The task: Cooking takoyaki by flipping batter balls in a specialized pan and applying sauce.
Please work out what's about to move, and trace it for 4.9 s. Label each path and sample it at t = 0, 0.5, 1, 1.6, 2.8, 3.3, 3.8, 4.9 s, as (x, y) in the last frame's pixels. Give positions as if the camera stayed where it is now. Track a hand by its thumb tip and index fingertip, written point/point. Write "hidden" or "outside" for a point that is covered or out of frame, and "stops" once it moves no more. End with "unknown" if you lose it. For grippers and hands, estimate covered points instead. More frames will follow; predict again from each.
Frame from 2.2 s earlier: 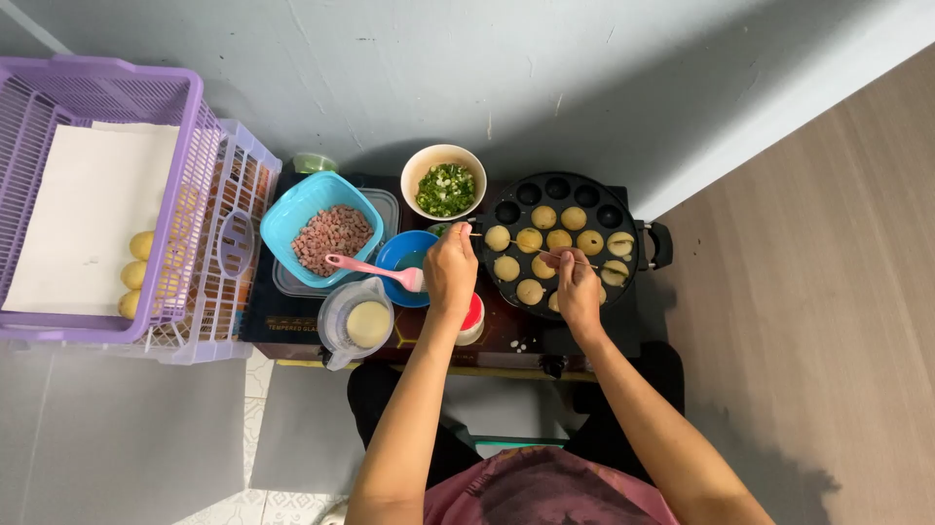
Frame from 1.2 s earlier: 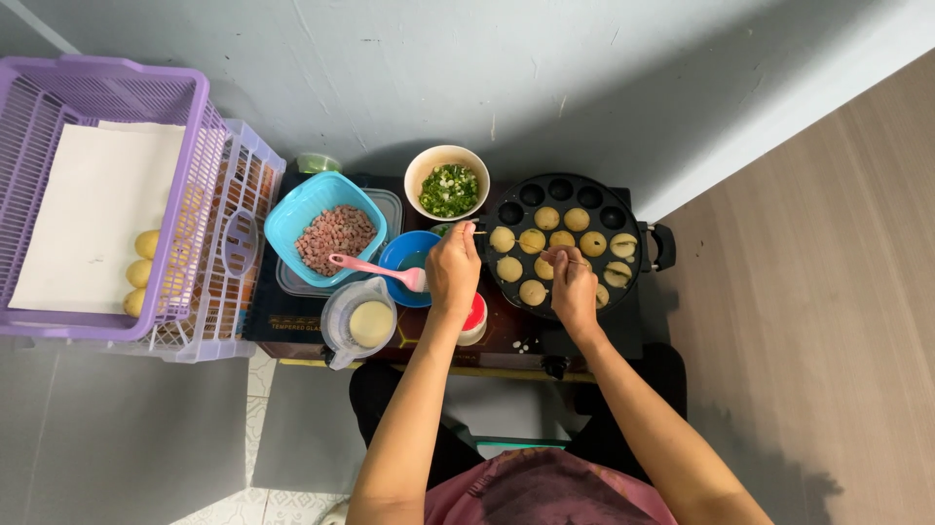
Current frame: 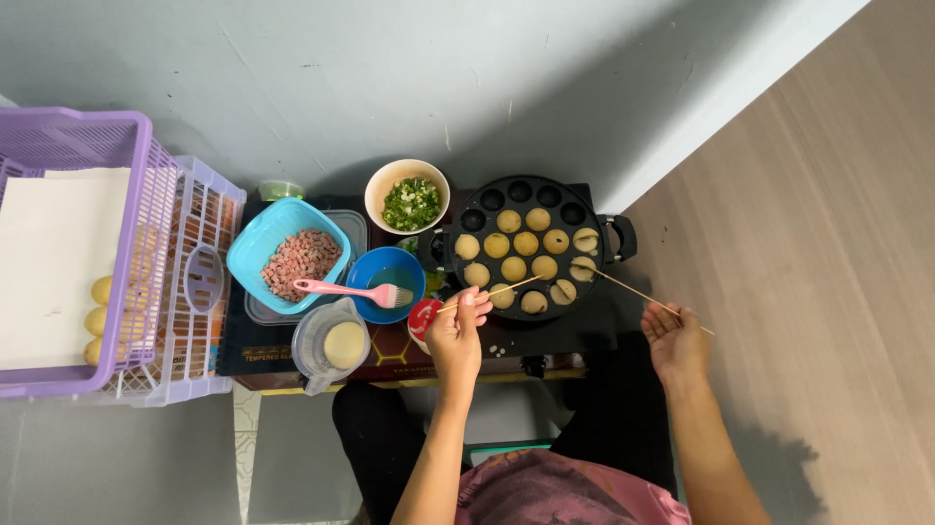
squeeze bottle with red cap: (424, 324) (424, 324) (424, 324) (424, 324) (425, 328) (445, 348) (539, 372) (460, 353)
wooden skewer: (489, 293) (409, 305) (405, 310) (459, 323) (336, 395) (302, 388) (410, 310) (437, 269)
wooden skewer: (653, 300) (558, 328) (543, 334) (610, 303) hidden hidden hidden hidden
left hand: (466, 296)/(477, 290) (377, 320)/(390, 307) (373, 327)/(387, 314) (426, 324)/(442, 315) (328, 395)/(339, 377) (298, 386)/(314, 368) (411, 306)/(421, 300) (445, 265)/(448, 266)
right hand: (686, 308)/(669, 308) (594, 318)/(575, 323) (575, 323)/(556, 328) (633, 307)/(615, 302) (419, 350)/(443, 301) (444, 373)/(464, 319) (533, 390)/(554, 343) (455, 329)/(457, 348)

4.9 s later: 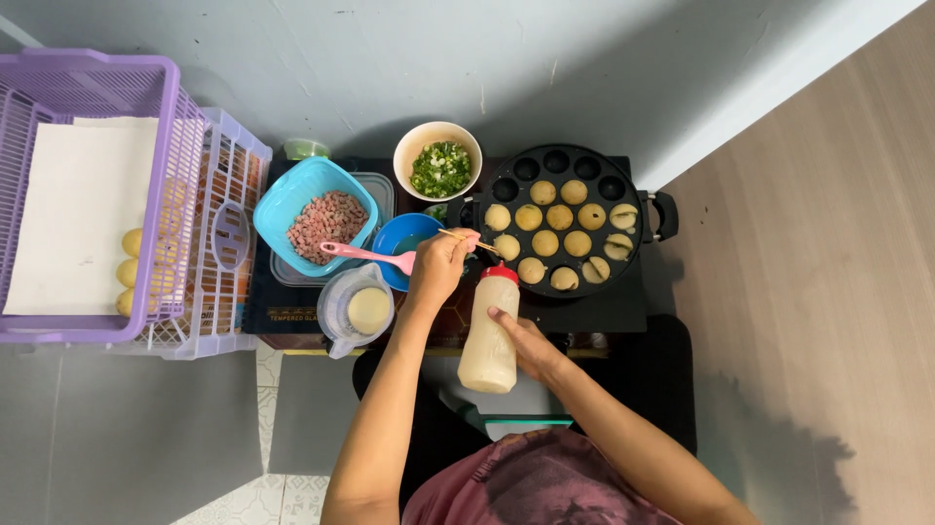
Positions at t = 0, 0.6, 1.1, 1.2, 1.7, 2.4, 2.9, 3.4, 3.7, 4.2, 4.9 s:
squeeze bottle with red cap: (491, 330) (476, 315) (458, 310) (458, 309) (458, 305) (458, 304) (464, 315) (455, 300) (457, 296) (465, 305) (465, 305)
wooden skewer: (467, 241) (467, 239) (468, 236) (469, 237) (470, 235) (469, 234) (440, 230) (434, 223) (459, 225) hidden hidden
left hand: (477, 238)/(480, 238) (476, 237)/(480, 239) (474, 233)/(480, 236) (476, 234)/(480, 238) (478, 234)/(484, 238) (478, 234)/(482, 238) (445, 228)/(452, 227) (443, 219)/(445, 216) (470, 225)/(473, 224) (498, 232)/(501, 232) (517, 233)/(519, 240)
right hand: (484, 304)/(483, 323) (479, 279)/(475, 307) (459, 279)/(464, 309) (458, 277)/(463, 308) (463, 269)/(463, 298) (465, 269)/(465, 298) (446, 315)/(480, 301) (438, 322)/(468, 277) (440, 323)/(468, 274) (512, 233)/(505, 208) (526, 224)/(528, 223)

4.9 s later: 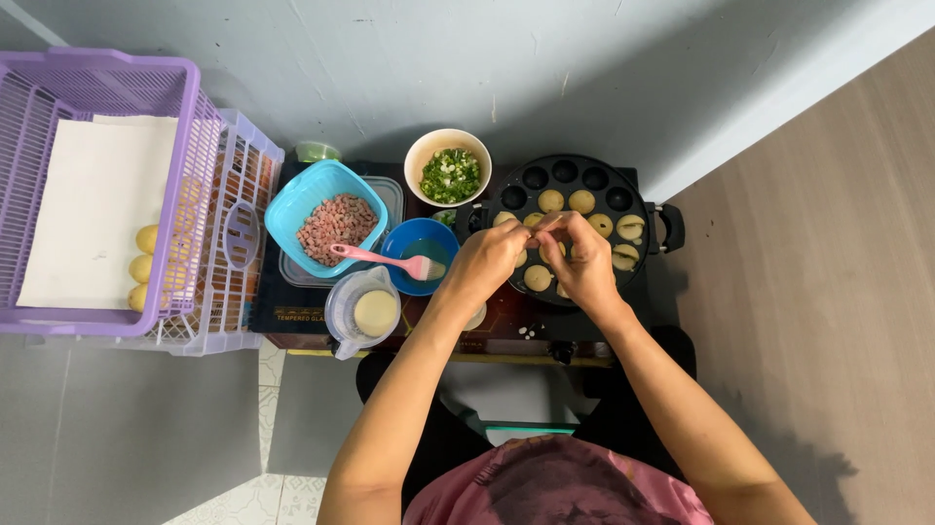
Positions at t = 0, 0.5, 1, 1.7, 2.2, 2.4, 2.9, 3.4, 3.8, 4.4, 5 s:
wooden skewer: hidden (618, 232) (588, 242) (574, 273) (572, 296) (575, 293) (574, 295) (575, 296) (575, 290) stops
left hand: (525, 240)/(527, 247) (486, 220)/(484, 223) (492, 222)/(490, 229) (482, 219)/(484, 225) (477, 226)/(478, 230) (481, 228)/(483, 231) (484, 229)/(486, 234) stops
right hand: (536, 231)/(538, 230) (625, 231)/(622, 226) (603, 238)/(597, 233) (583, 273)/(584, 274) (570, 297)/(573, 299) (574, 293)/(575, 293) (573, 296)/(576, 297) (575, 297)/(578, 298) (578, 291)/(579, 291) (570, 289)/(572, 290) (575, 282)/(575, 284)

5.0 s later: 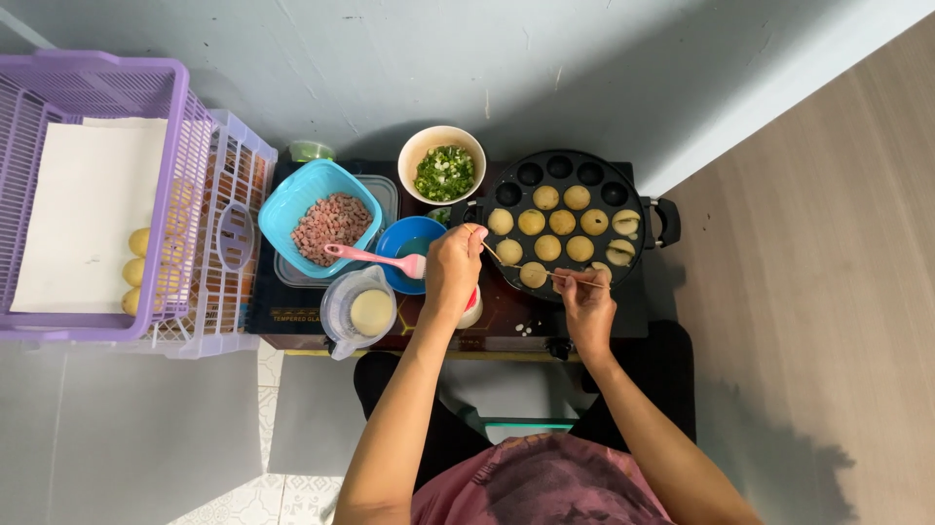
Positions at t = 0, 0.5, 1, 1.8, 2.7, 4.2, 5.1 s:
wooden skewer: (489, 251) (490, 251) (494, 248) (498, 248) (482, 251) (481, 217) (444, 216)
wooden skewer: (570, 279) (581, 257) (580, 260) (579, 259) (573, 273) (561, 229) hidden
left hand: (481, 228)/(483, 233) (482, 230)/(484, 235) (490, 226)/(494, 230) (488, 225)/(492, 230) (469, 233)/(474, 234) (468, 203)/(470, 201) (420, 210)/(425, 207)
right hand: (569, 278)/(569, 279) (589, 258)/(590, 259) (584, 259)/(584, 261) (581, 259)/(582, 259) (575, 272)/(577, 273) (567, 231)/(565, 229) (470, 328)/(493, 278)

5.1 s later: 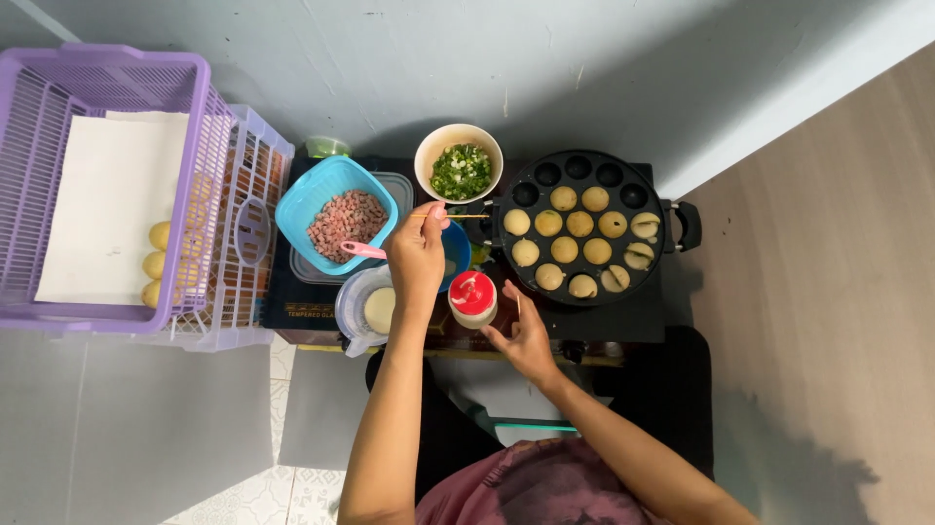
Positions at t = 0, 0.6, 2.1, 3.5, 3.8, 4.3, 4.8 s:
wooden skewer: (460, 216) (446, 216) (502, 214) (491, 230) (495, 223) (495, 218) (488, 232)
wooden skewer: hidden hidden (465, 365) hidden (507, 303) (579, 244) (580, 218)
left hand: (436, 209)/(441, 206) (428, 208)/(435, 205) (496, 196)/(500, 196) (478, 210)/(485, 211) (488, 207)/(491, 210) (479, 203)/(484, 203) (471, 215)/(477, 215)
right hand: (483, 328)/(507, 279) (456, 328)/(488, 289) (468, 265)/(467, 293) (457, 329)/(480, 281) (488, 320)/(499, 298) (613, 230)/(587, 241) (596, 197)/(576, 215)

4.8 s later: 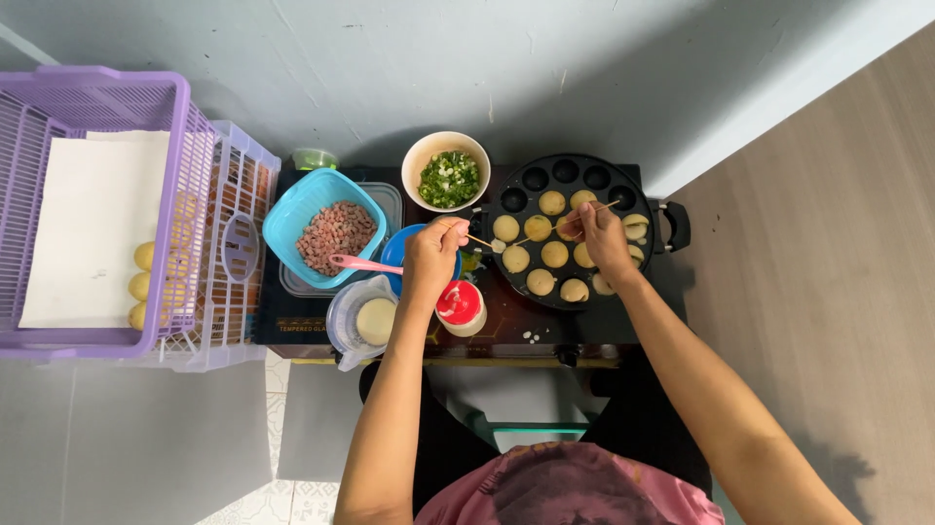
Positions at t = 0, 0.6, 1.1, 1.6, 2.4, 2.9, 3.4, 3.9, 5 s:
wooden skewer: (478, 241) (479, 233) (480, 231) (480, 241) (480, 241) (480, 230) (479, 222) (482, 220) (475, 238)
wooden skewer: (570, 223) (561, 230) (560, 232) (552, 237) (551, 236) (566, 221) (567, 224) (578, 215) (554, 230)
left hand: (461, 224)/(466, 223) (465, 218)/(469, 219) (463, 214)/(467, 214) (471, 223)/(474, 223) (463, 221)/(468, 222) (466, 214)/(469, 215) (467, 207)/(469, 207) (467, 203)/(470, 205) (460, 219)/(464, 222)
right hand: (585, 201)/(566, 220) (574, 209)/(558, 228) (579, 215)/(561, 229) (575, 220)/(557, 233) (580, 220)/(563, 232) (592, 209)/(573, 220) (593, 210)/(572, 221) (601, 200)/(583, 214) (573, 210)/(555, 227)

